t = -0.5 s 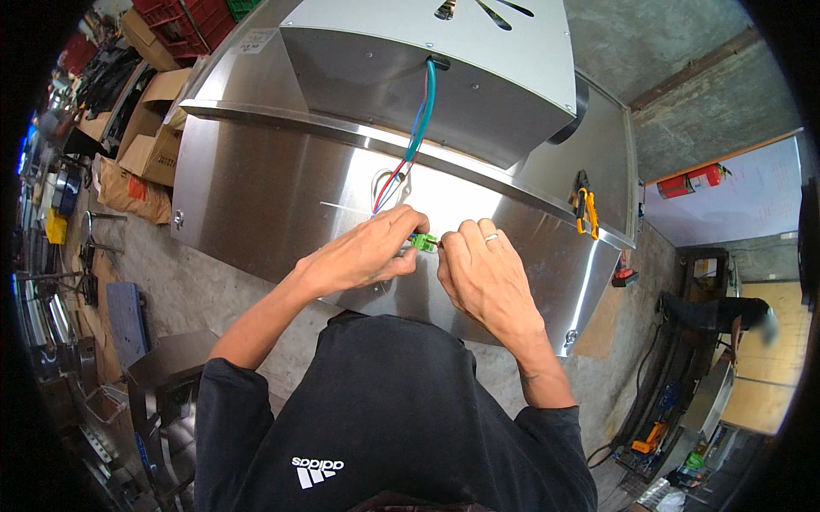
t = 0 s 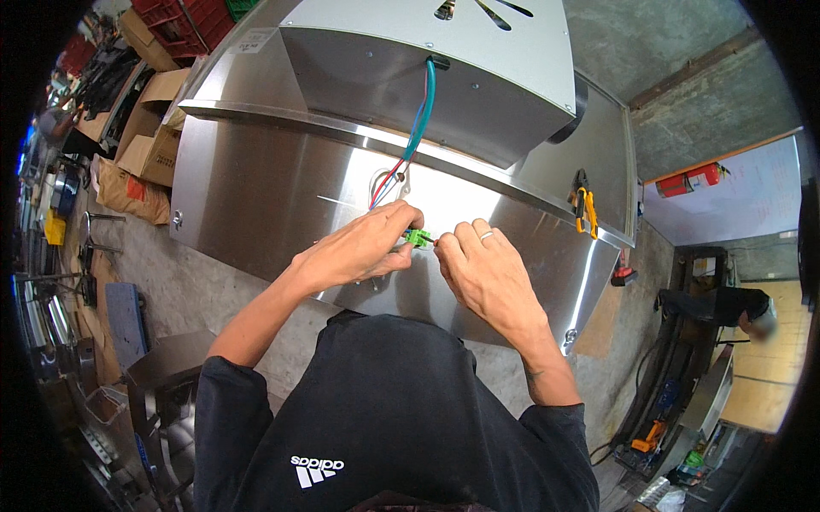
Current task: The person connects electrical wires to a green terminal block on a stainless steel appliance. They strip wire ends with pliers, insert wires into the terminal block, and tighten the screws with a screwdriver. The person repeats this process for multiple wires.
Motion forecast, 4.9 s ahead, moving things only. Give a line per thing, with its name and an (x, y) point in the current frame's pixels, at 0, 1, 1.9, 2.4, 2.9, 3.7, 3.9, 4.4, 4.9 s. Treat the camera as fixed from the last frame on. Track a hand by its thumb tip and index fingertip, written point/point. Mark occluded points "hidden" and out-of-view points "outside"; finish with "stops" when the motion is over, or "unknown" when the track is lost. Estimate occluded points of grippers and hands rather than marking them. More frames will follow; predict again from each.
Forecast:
small orange and black screwdriver: (434, 242) (434, 242) (434, 246) (432, 246) (435, 248) (442, 240) (459, 231) (448, 241) (448, 241)
left hand: (406, 249)/(412, 226) (406, 247)/(417, 226) (405, 254)/(415, 234) (407, 254)/(418, 232) (409, 258)/(423, 239) (414, 253)/(426, 231) (408, 247)/(428, 220) (390, 239)/(411, 217) (389, 246)/(404, 222)
right hand: (440, 256)/(451, 248) (435, 251)/(453, 249) (433, 253)/(451, 251) (434, 256)/(449, 253) (448, 267)/(451, 256) (449, 244)/(455, 245) (437, 228)/(437, 223) (420, 245)/(420, 239) (422, 246)/(421, 241)

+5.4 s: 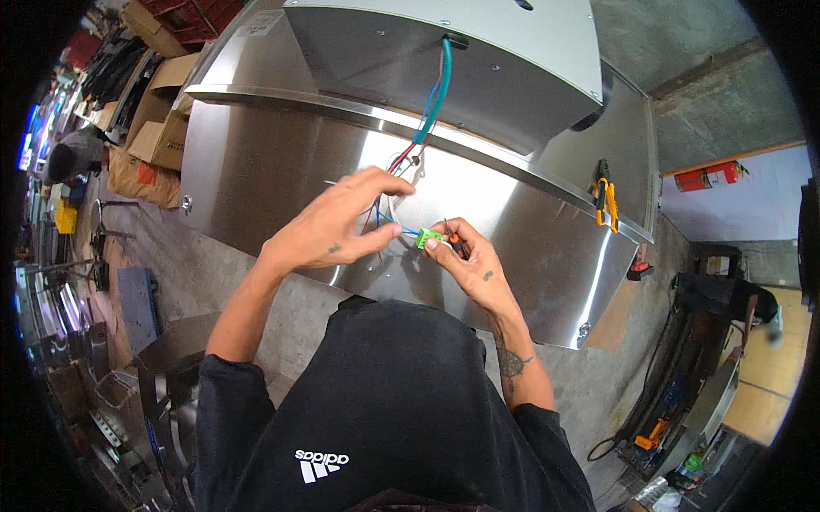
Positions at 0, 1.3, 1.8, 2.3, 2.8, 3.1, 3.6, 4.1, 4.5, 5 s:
green terminal block: (430, 239) (377, 268) (368, 265) (358, 271) (366, 267) (364, 267) (355, 261) (384, 269) (390, 268) (390, 266)
small orange and black screwdriver: (454, 239) (416, 224) (421, 239) (427, 253) (424, 274) (424, 275) (424, 257) (433, 256) stops
colored wire bundle with teal sleeve: (418, 141) (426, 145) (423, 147) (432, 153) (428, 152) (425, 150) (421, 148) (431, 154) (444, 153) (447, 154)
left hand: (390, 225)/(400, 198) (387, 276)/(377, 258) (380, 270)/(368, 257) (384, 256)/(379, 261) (394, 248)/(397, 246) (393, 245)/(399, 242) (385, 239)/(391, 240) (391, 282)/(393, 242) stops
right hand: (424, 245)/(428, 237) (388, 224)/(387, 219) (377, 236)/(365, 222) (402, 252)/(402, 249) (401, 265)/(401, 268) (400, 268)/(401, 273) (397, 255)/(397, 253) stops

